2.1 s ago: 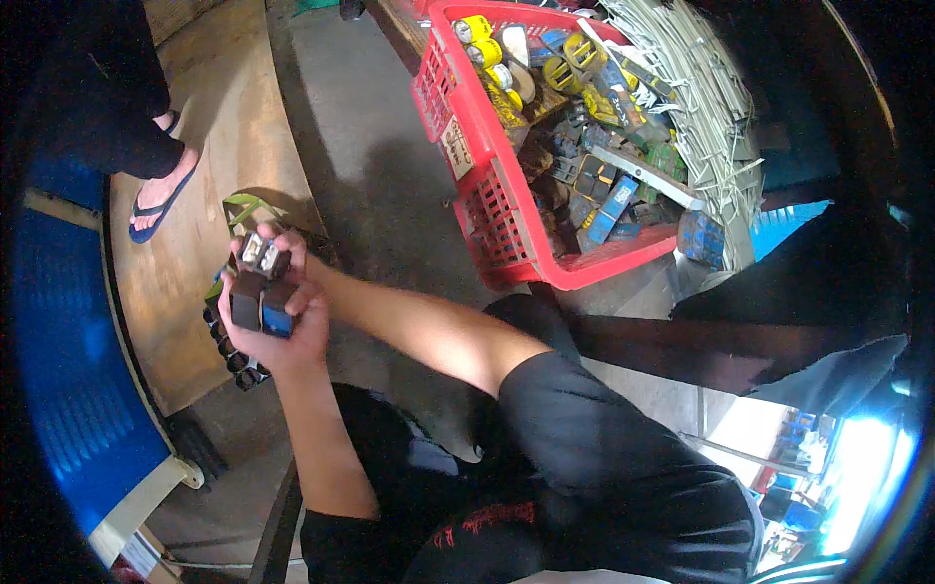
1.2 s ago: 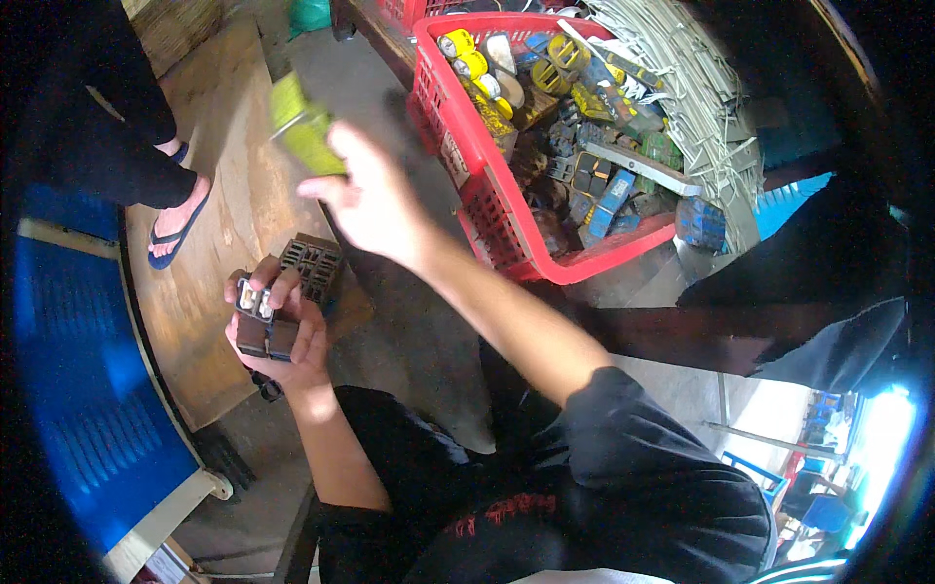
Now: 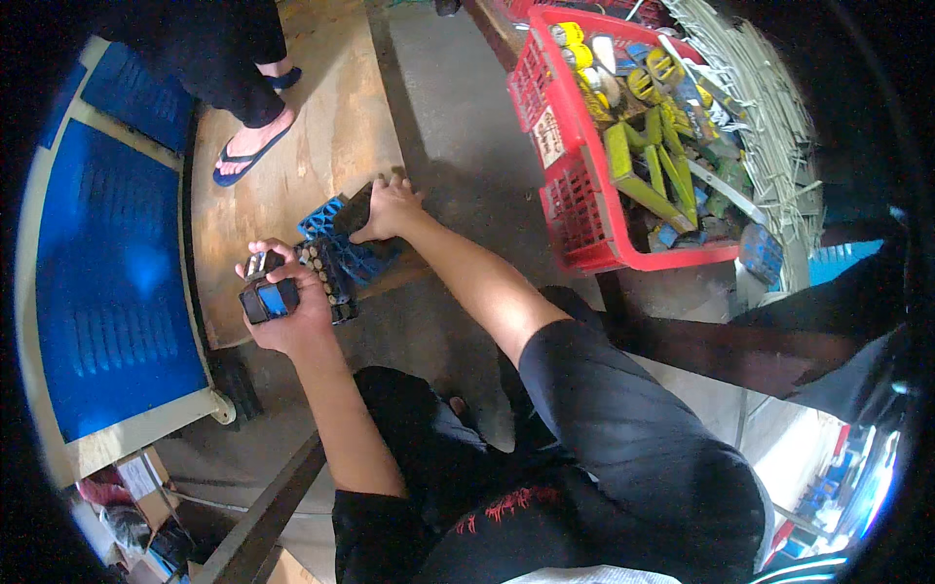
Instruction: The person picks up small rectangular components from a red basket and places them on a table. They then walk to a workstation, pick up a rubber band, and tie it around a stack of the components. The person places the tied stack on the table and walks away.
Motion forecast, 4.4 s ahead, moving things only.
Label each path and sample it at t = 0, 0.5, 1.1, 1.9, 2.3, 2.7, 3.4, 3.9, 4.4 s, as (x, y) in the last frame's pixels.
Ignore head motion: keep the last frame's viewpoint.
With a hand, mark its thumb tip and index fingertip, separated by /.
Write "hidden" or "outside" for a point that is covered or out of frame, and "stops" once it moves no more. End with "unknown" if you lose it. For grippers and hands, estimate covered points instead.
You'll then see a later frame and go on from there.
stack of small rectangular metal dies: (267, 289) (288, 266) (253, 314) (249, 310) (263, 304) (257, 314) (268, 298) (358, 360) (360, 343)
olive-brown grid cutting die: (365, 207) (497, 151) (597, 154) (687, 166) stops
narrow blue die with tan inserts: (320, 274) (320, 274) (320, 274) (481, 79) (610, 108) (696, 144) stops
bright blue lattice cutting die: (345, 241) (345, 241) (345, 241) (345, 241) (345, 241) (339, 229) (655, 77) (663, 113) (663, 113)
dark blue multi-ring cutting die: (330, 292) (330, 292) (330, 292) (330, 292) (330, 292) (330, 292) (330, 292) (310, 287) (320, 273)
left hand: (243, 292)/(238, 266) (263, 249)/(275, 229) (232, 315)/(237, 290) (221, 313)/(222, 287) (237, 316)/(232, 287) (229, 326)/(227, 295) (237, 304)/(236, 275) (315, 360)/(333, 297) (306, 339)/(329, 279)
right hand: (357, 246)/(386, 181) (473, 179)/(548, 87) (527, 97)/(539, 62) (477, 118)/(486, 70) (599, 49)/(607, 30) (326, 276)/(352, 213) (637, 102)/(691, 84) (315, 307)/(284, 277) (320, 304)/(285, 290)

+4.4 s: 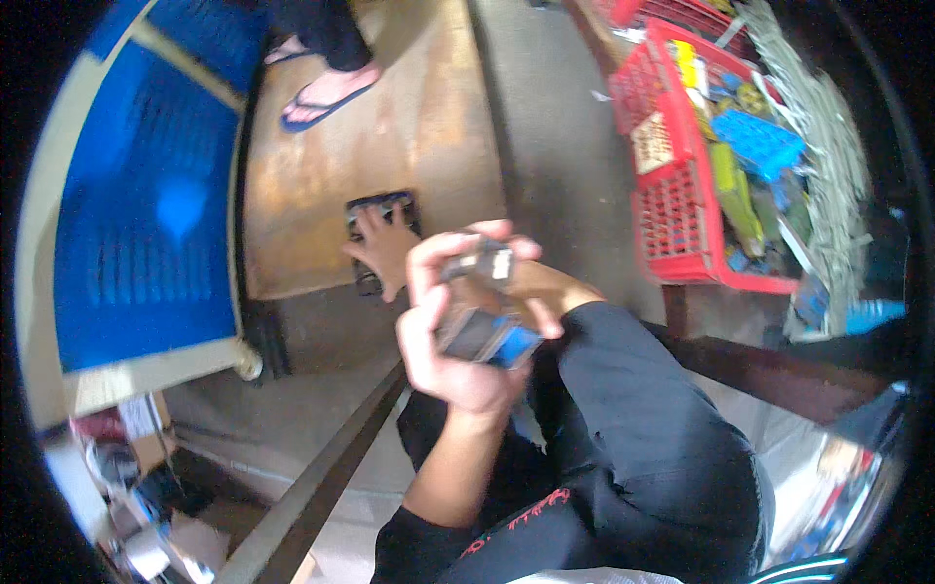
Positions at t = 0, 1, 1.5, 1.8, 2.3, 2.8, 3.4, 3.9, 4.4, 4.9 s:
stack of small rectangular metal dies: (485, 310) (462, 211) (474, 194) (470, 197) (611, 302) (709, 324) (661, 352) (649, 337) (670, 386) outside
dark blue multi-ring cutting die: (383, 238) (720, 74) (708, 65) stops
small worn blue cutting die: (811, 302) (811, 302) (811, 302) (811, 302) (811, 302) (811, 302) (806, 447) (793, 438) (655, 408) hidden
left hand: (420, 295)/(459, 233) (426, 194)/(448, 160) (447, 175)/(471, 148) (442, 179)/(468, 151) (584, 269)/(608, 234) (702, 305)/(716, 289) (673, 318)/(686, 316) (656, 312)/(664, 305) (643, 381)/(663, 327) outside/(538, 566)
right hand: (377, 269)/(342, 248) (738, 47)/(808, 55) (735, 298)/(763, 282) (700, 437)/(699, 440) (698, 400)/(705, 398) (716, 390)/(717, 390) (718, 418)/(735, 422) (705, 405)/(711, 402) (623, 401)/(617, 367) (851, 180)/(836, 167)

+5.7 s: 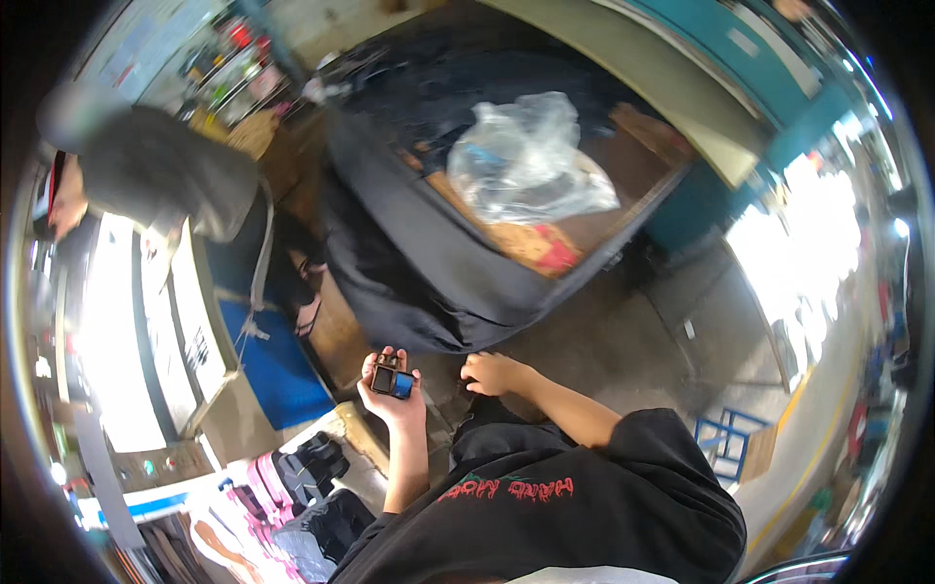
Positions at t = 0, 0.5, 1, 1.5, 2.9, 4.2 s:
stack of small rectangular metal dies: (392, 378) (671, 461) (791, 490) (793, 556) hidden hidden
left hand: (363, 373)/(372, 356) (723, 394)/(730, 396) (802, 481)/(797, 491) (801, 552)/(789, 565) unknown

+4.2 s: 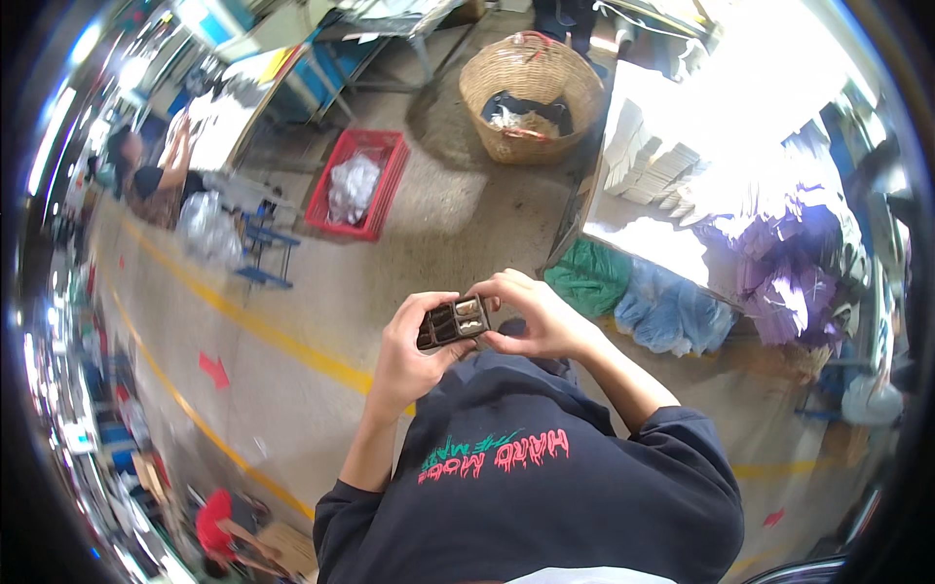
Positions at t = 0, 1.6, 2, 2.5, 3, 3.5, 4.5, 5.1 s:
stack of small rectangular metal dies: (453, 321) outside outside outside outside outside outside outside
left hand: (475, 347)/(457, 305) outside outside outside outside outside outside outside/(601, 2)
right hand: (493, 343)/(478, 299) outside outside outside outside outside (754, 162)/(756, 169) (758, 160)/(760, 167)

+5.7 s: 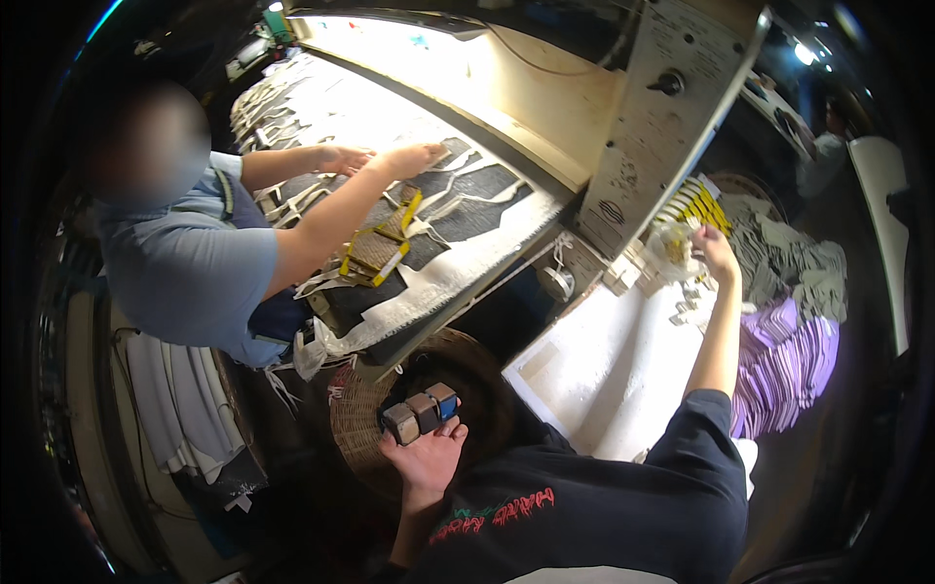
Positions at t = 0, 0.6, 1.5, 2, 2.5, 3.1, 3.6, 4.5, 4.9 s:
stack of small rectangular metal dies: (421, 413) (432, 407) (438, 422) (450, 412) (449, 413) (425, 411) (429, 436) (420, 461) (409, 409)
rubber band: hidden hidden hidden hidden hidden (631, 297) (433, 389) (452, 409) (422, 366)
left hand: (377, 425)/(431, 393) (388, 413)/(452, 387) (393, 442)/(450, 382) (407, 427)/(461, 377) (402, 432)/(461, 379) (384, 437)/(422, 371) (378, 464)/(434, 391) (372, 492)/(423, 412) (352, 432)/(415, 374)
right hand: (694, 235)/(695, 236) (693, 281)/(695, 284) (654, 260)/(650, 255) (681, 252)/(683, 251) (683, 249)/(685, 253) (630, 277)/(624, 286) (439, 379)/(422, 390) (458, 384)/(444, 393) (432, 363)/(410, 369)

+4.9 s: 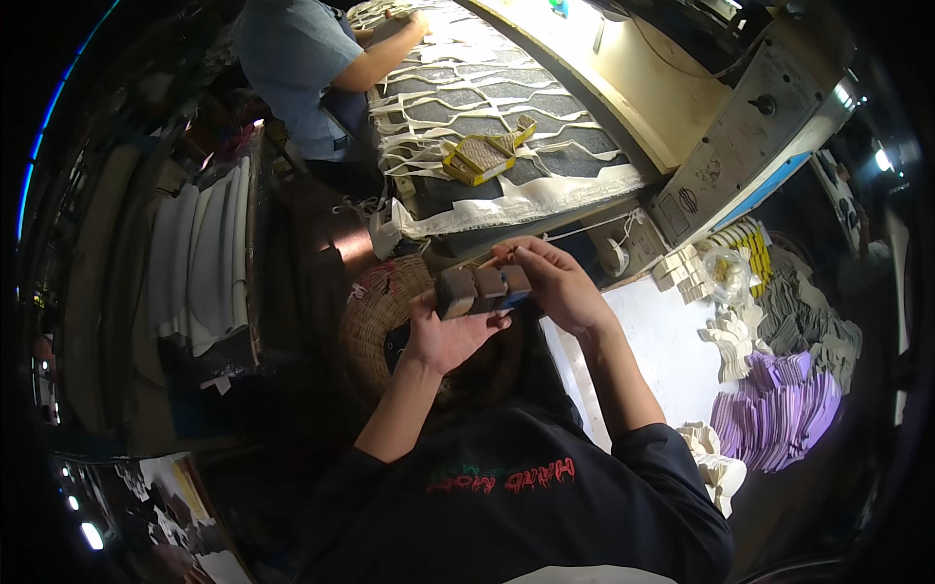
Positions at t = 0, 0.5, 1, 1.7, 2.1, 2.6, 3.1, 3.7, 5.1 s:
stack of small rectangular metal dies: (482, 289) (491, 255) (478, 264) (476, 297) (480, 318) (472, 326) (468, 328) (483, 337) (464, 319)
rubber band: (508, 253) (512, 231) (481, 245) (463, 270) (472, 284) (500, 294) (511, 291) (476, 308) (447, 333)
left hand: (423, 287)/(497, 260) (440, 243)/(513, 235) (423, 260)/(509, 263) (440, 293)/(491, 290) (439, 319)/(487, 294) (406, 327)/(500, 297) (405, 333)/(492, 310) (453, 333)/(493, 318) (411, 322)/(480, 321)
right hand: (520, 252)/(495, 253) (531, 226)/(510, 226) (503, 289)/(516, 226) (477, 325)/(478, 267) (477, 349)/(475, 292) (525, 279)/(505, 291) (547, 269)/(529, 282) (511, 335)/(481, 291) (482, 365)/(471, 339)

